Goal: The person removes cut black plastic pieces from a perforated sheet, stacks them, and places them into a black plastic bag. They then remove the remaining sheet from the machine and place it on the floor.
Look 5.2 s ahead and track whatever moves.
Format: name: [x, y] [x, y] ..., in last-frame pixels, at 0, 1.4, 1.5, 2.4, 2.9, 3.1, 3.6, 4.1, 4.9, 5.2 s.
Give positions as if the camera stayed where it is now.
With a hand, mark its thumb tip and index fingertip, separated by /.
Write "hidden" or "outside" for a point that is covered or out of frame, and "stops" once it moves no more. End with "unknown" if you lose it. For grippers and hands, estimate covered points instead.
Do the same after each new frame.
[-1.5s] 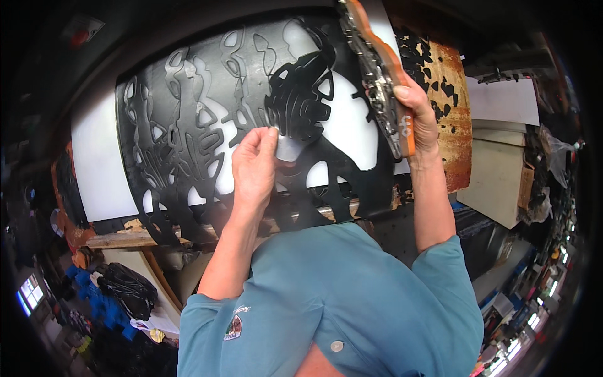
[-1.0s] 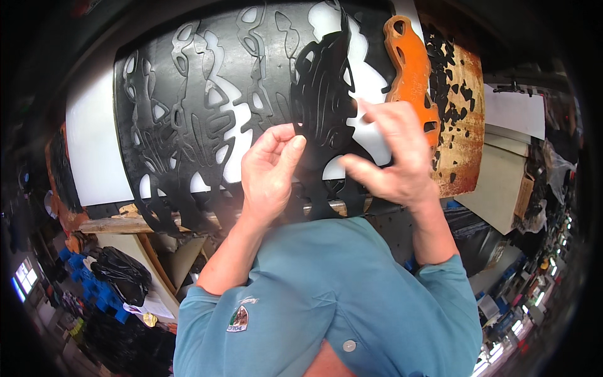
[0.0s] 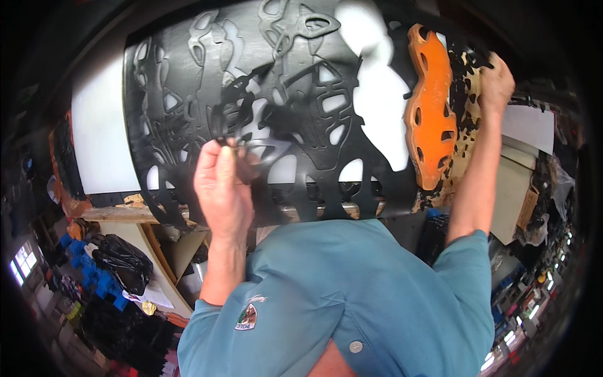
bunch of black cut pieces: [254, 118] [255, 164] [243, 164] [263, 190] [221, 180] [220, 180] [264, 147] [165, 73] [168, 120] [168, 119]
left hand: [226, 151]/[231, 145] [218, 203]/[238, 177] [203, 208]/[222, 179] [227, 229]/[248, 230] [167, 230]/[178, 197] [165, 232]/[176, 217] [262, 171]/[269, 154] [162, 189]/[172, 170] [164, 154]/[173, 136] [183, 144]/[159, 127]
right hand: [491, 54]/[487, 55] [289, 173]/[277, 148] [332, 150]/[318, 122] [279, 180]/[276, 165] [450, 82]/[469, 66] [423, 101]/[436, 78] [287, 171]/[255, 135] [176, 43]/[121, 60] [177, 140]/[175, 123] [178, 128]/[174, 125]

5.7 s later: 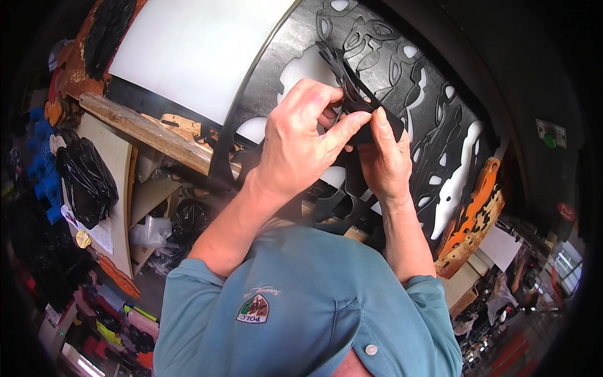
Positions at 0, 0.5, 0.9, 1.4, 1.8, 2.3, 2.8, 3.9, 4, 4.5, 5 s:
perforated black plastic sheet: [377, 127] [377, 127] [377, 127] [377, 127] [367, 148] [350, 117] stops
bunch of black cut pieces: [358, 99] [354, 100] [369, 97] [382, 98] [495, 139] [456, 143] [412, 138] [424, 138] [429, 134] [441, 129] [449, 128]
left hand: [358, 119]/[342, 101] [335, 114]/[329, 110] [308, 111]/[321, 104] [304, 91]/[304, 100] [233, 69]/[247, 86] [241, 113]/[206, 82] [323, 172]/[329, 160] [385, 166]/[378, 151] [405, 164]/[392, 146] [425, 143]/[421, 142] [425, 147]/[424, 140]
right hand: [379, 112]/[352, 105] [358, 115]/[336, 111] [392, 111]/[371, 108] [420, 106]/[394, 103] [526, 167]/[520, 161] [453, 159]/[459, 150] [398, 168]/[407, 151] [460, 143]/[440, 135] [465, 143]/[446, 130] [455, 150]/[447, 132] [464, 156]/[459, 130]

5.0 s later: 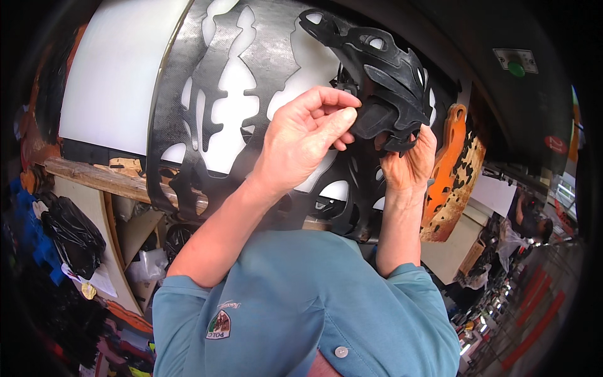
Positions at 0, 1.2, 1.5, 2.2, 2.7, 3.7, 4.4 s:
bunch of black cut pieces: [386, 85] [380, 107] [386, 98] [393, 110] [372, 111] [486, 170] [394, 146]
left hand: [353, 115]/[353, 107] [353, 131]/[352, 125] [311, 119]/[325, 108] [395, 159]/[361, 131] [360, 144]/[344, 134] [230, 137]/[230, 123] [345, 213]/[342, 210]
right hand: [414, 111]/[399, 84] [391, 146]/[401, 111] [428, 131]/[428, 119] [418, 147]/[406, 112] [373, 141]/[378, 112] [473, 156]/[484, 144] [376, 172]/[385, 152]

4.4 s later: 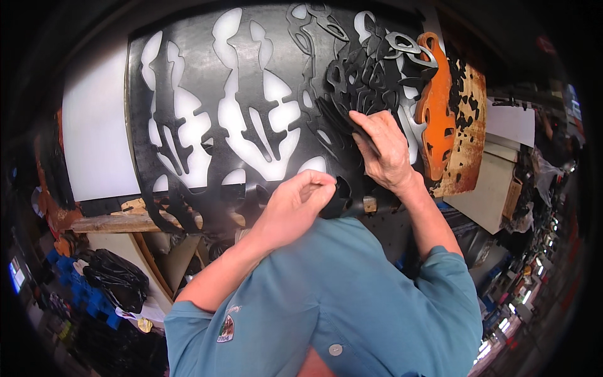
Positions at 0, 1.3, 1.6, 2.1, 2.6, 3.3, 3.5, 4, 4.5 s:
perforated black plastic sheet: [278, 113] [278, 113] [278, 113] [278, 113] [292, 98] [260, 99] stops
bunch of black cut pieces: [363, 104] [384, 97] [377, 84] [369, 95] [517, 102] [374, 89] [339, 89] [314, 74] [277, 82]
left hand: [331, 190]/[332, 187] [344, 161]/[332, 146] [383, 124]/[353, 109] [337, 97]/[334, 109] [213, 95]/[226, 116] [341, 166]/[328, 104] [319, 138]/[305, 90] [286, 135]/[274, 96] [242, 133]/[260, 121]
right hand: [356, 137]/[351, 113] [396, 112]/[385, 95] [390, 105]/[376, 84] [382, 104]/[372, 81] [545, 118]/[542, 110] [381, 104]/[380, 79] [331, 100]/[319, 78] [270, 125]/[286, 70] [268, 135]/[267, 91]

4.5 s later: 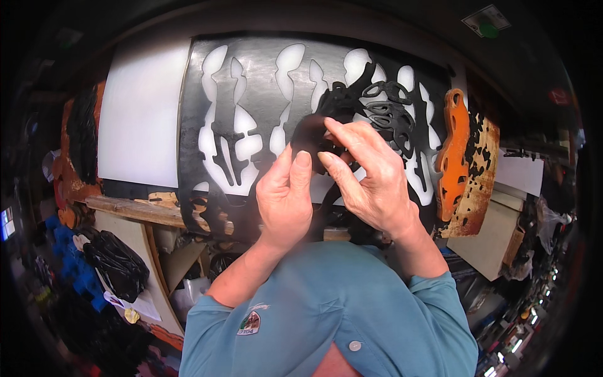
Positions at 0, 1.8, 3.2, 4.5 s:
bunch of black cut pieces: [334, 118] [93, 134] [88, 133] [97, 134]
left hand: [304, 155]/[318, 148] [89, 165]/[91, 163] [87, 165]/[89, 166] [84, 152]/[87, 154]
right hand: [324, 162]/[331, 125] [402, 126]/[400, 122] [414, 114]/[414, 107] [106, 146]/[104, 125]

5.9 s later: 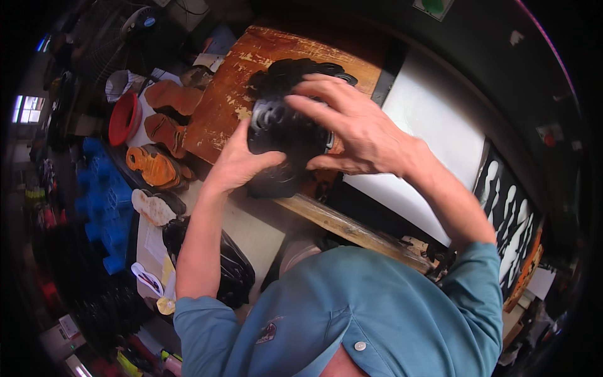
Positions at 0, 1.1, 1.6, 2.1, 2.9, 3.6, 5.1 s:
bunch of black cut pieces: [290, 132] [288, 137] [243, 112] [243, 123] [212, 147] [174, 242] [319, 349]
thick stack of black cut pieces: [290, 127] [289, 137] [246, 111] [243, 123] [211, 147] [172, 244] [318, 349]
left hand: [281, 155]/[264, 117] [278, 167]/[249, 115] [174, 231]/[191, 97] [243, 196]/[227, 130] [214, 206]/[189, 162] [175, 267]/[156, 237] [322, 363]/[295, 350]
right hand: [320, 160]/[299, 102] [310, 152]/[282, 119] [255, 154]/[259, 80] [260, 205]/[268, 104] outside unknown

